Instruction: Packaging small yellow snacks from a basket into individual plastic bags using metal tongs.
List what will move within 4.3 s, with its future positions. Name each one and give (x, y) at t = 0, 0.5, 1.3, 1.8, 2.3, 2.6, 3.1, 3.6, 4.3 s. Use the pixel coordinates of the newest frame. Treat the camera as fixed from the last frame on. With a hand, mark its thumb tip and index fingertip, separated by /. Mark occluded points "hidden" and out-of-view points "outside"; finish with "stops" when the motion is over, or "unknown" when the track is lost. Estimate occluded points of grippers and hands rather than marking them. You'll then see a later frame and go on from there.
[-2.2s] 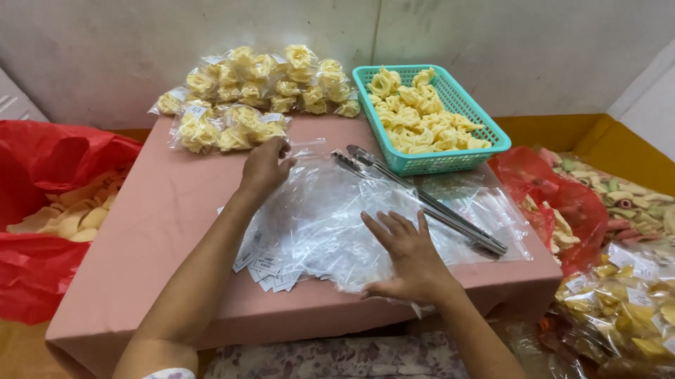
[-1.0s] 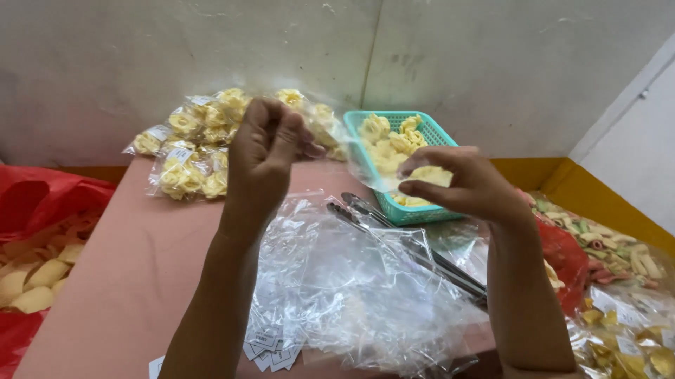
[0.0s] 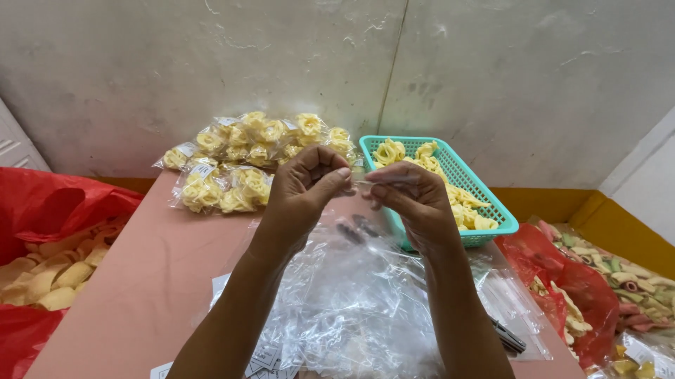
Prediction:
small clear plastic bag: (356, 226) (360, 231) (310, 295) (291, 242) (367, 220) (370, 222) (363, 207) (352, 209) (364, 223)
left hand: (349, 168)/(348, 166) (351, 161)/(352, 171) (386, 210)/(381, 217) (372, 196)/(384, 218) (327, 279)/(355, 179) (348, 269)/(375, 180) (322, 223)/(339, 175) (293, 206)/(294, 183) (345, 264)/(378, 189)
right hand: (373, 190)/(370, 174) (411, 215)/(396, 218) (360, 294)/(338, 284) (381, 243)/(324, 218) (359, 249)/(329, 229) (359, 250)/(336, 234) (382, 219)/(354, 197) (412, 210)/(375, 215) (409, 292)/(386, 255)

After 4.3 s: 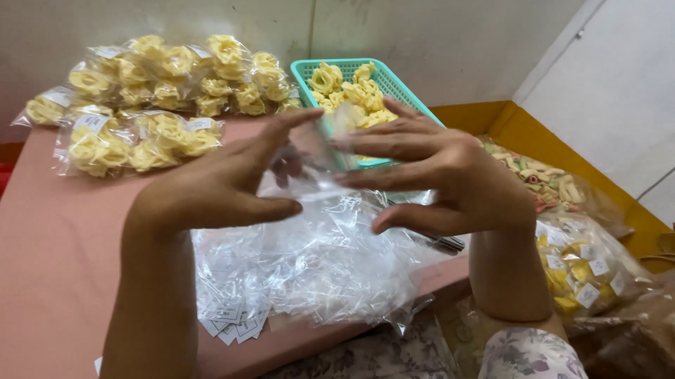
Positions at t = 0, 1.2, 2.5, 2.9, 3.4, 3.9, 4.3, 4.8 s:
metal tongs: (438, 240) (451, 112) (467, 109) (466, 138) (498, 128) (423, 165) (419, 161) (436, 160)
small clear plastic bag: (311, 158) (203, 116) (226, 192) (261, 180) (258, 162) (261, 203) (272, 197) (268, 215)
yellow rosette snack: hidden hidden (323, 75) (308, 142) (259, 160) (236, 211) (242, 207) (244, 227)
left hand: (297, 207)/(320, 116) (211, 175)/(189, 60) (227, 264)/(292, 153) (256, 220)/(311, 132) (266, 199)/(287, 132) (319, 189)/(333, 170) (311, 149)/(340, 131) (314, 165)/(351, 130)
right hand: (370, 223)/(342, 189) (464, 136)/(464, 97) (524, 179)/(520, 131) (564, 183)/(536, 123) (628, 152)/(605, 91) (517, 169)/(474, 138) (507, 170)/(468, 132) (535, 168)/(494, 125)

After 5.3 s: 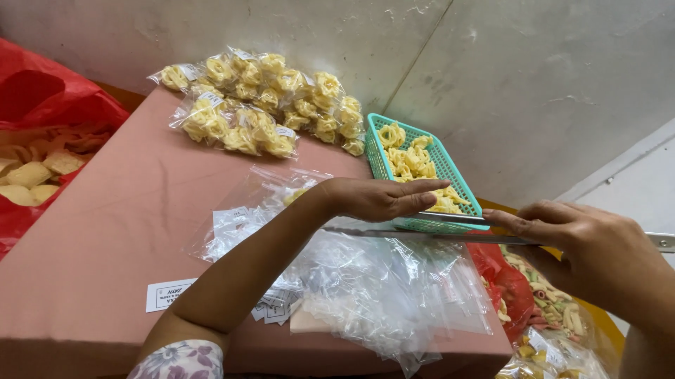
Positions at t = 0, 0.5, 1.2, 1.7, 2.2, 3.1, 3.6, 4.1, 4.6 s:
metal tongs: (469, 230) (460, 236) (491, 204) (470, 191) (493, 185) (430, 164) (490, 184) (486, 219) (482, 219)
small clear plastic bag: (322, 211) (316, 192) (312, 152) (306, 138) (310, 145) (314, 143) (311, 136) (316, 157) (317, 174)
yellow rosette snack: (297, 196) (317, 194) (286, 152) (275, 144) (283, 149) (285, 146) (278, 141) (278, 153) (284, 164)
yellow rosette snack: (392, 136) (392, 136) (392, 136) (392, 136) (392, 136) (390, 126) (404, 102) (368, 160) (356, 177)
left hand: (432, 199)/(450, 183) (318, 158)/(304, 141) (289, 163)/(291, 153) (266, 143)/(269, 142) (268, 142)/(277, 149) (271, 140)/(281, 143) (262, 133)/(273, 144) (262, 142)/(280, 146) (277, 149)/(282, 155)
right hand: (516, 249)/(487, 216) (499, 250)/(471, 228) (526, 231)/(519, 196) (480, 212)/(483, 191) (499, 202)/(504, 184) (439, 184)/(444, 173) (508, 221)/(525, 197) (529, 261)/(545, 237) (558, 250)/(553, 233)

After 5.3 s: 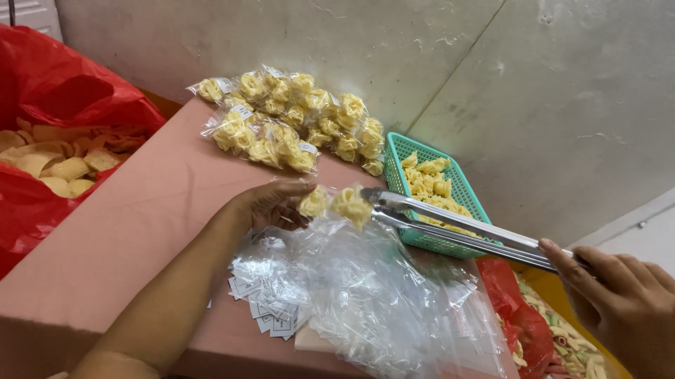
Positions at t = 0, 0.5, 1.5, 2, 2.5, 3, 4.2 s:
metal tongs: (490, 238) (483, 233) (473, 243) (441, 237) (531, 263) (426, 168) (414, 101)
small clear plastic bag: (335, 208) (312, 213) (309, 205) (288, 200) (348, 199) (365, 211) (356, 232)
yellow rosette snack: (312, 203) (292, 224) (298, 223) (288, 221) (315, 218) (339, 235) (328, 264)
yellow rosette snack: (352, 205) (338, 191) (359, 173) (334, 167) (422, 157) (435, 2) hidden
left hand: (316, 189)/(312, 183) (319, 187)/(330, 171) (313, 174)/(329, 171) (293, 237)/(281, 187) (332, 198)/(348, 189) (345, 215)/(354, 201) (324, 267)/(373, 224)
right hand: (563, 267)/(547, 241) (526, 260)/(504, 225) (532, 293)/(519, 247) (495, 290)/(488, 245) (588, 329)/(585, 275) (434, 256)/(437, 224) (421, 218)/(406, 194)

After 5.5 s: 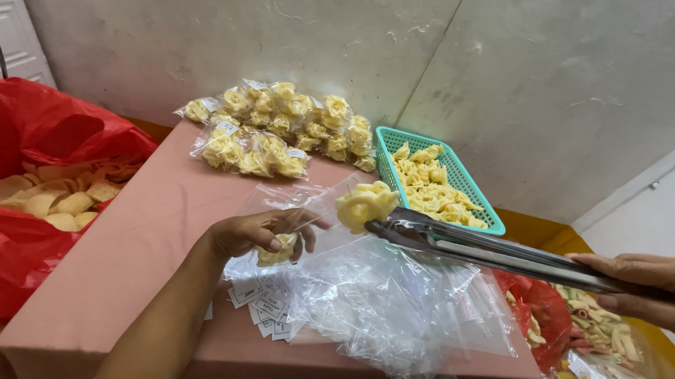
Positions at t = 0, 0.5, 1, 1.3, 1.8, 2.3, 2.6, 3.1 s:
metal tongs: (512, 258) (519, 213) (513, 204) (490, 206) (445, 215) (449, 205) (392, 303) (343, 313)
small clear plastic bag: (311, 226) (315, 236) (310, 232) (306, 232) (287, 233) (260, 195) (217, 169) (91, 320)
yellow rosette snack: (276, 248) (278, 257) (278, 252) (275, 253) (255, 259) (224, 233) (185, 215) outside
yellow rosette snack: (366, 206) (350, 215) (321, 224) (309, 227) (286, 230) (259, 193) (212, 164) (63, 331)
left hand: (278, 250)/(326, 230) (286, 254)/(325, 237) (285, 245)/(317, 230) (283, 244)/(323, 224) (291, 238)/(323, 229) (266, 201)/(287, 192) (224, 172)/(226, 151) (66, 363)/(133, 299)
right hand: (599, 299)/(572, 254) (625, 243)/(590, 187) (610, 225)/(574, 182) (579, 215)/(544, 180) (522, 225)/(491, 195) (531, 235)/(513, 197) (445, 321)/(418, 277) (397, 317)/(364, 289)

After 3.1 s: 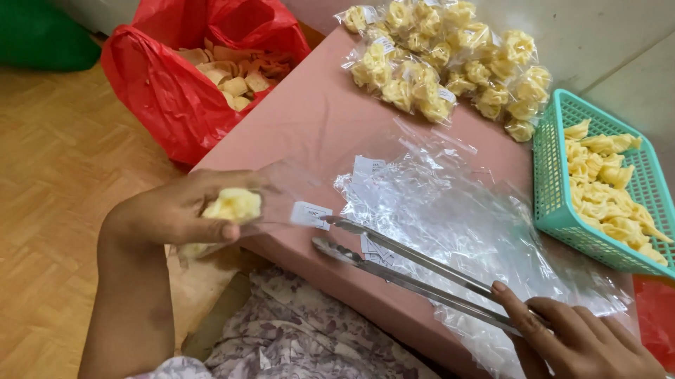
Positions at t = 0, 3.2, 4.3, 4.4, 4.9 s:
metal tongs: (459, 292) (637, 273) (626, 301) (621, 301) (582, 313)
small clear plastic bag: (253, 205) (330, 287) (413, 344) (410, 346) (404, 374)
yellow rosette snack: (197, 248) (311, 318) (404, 377) outside outside
yellow rosette snack: (233, 206) (336, 274) (413, 343) (409, 345) (405, 372)
small white paper label: (311, 215) (373, 255) hidden hidden hidden
left hand: (235, 236)/(282, 198) (324, 274)/(381, 256) (424, 321)/(429, 315) (423, 320)/(428, 312) (410, 338)/(421, 326)
right hand: (525, 326)/(498, 281) outside/(650, 371) (449, 332)/(451, 325) (443, 338)/(447, 321) (435, 352)/(440, 343)

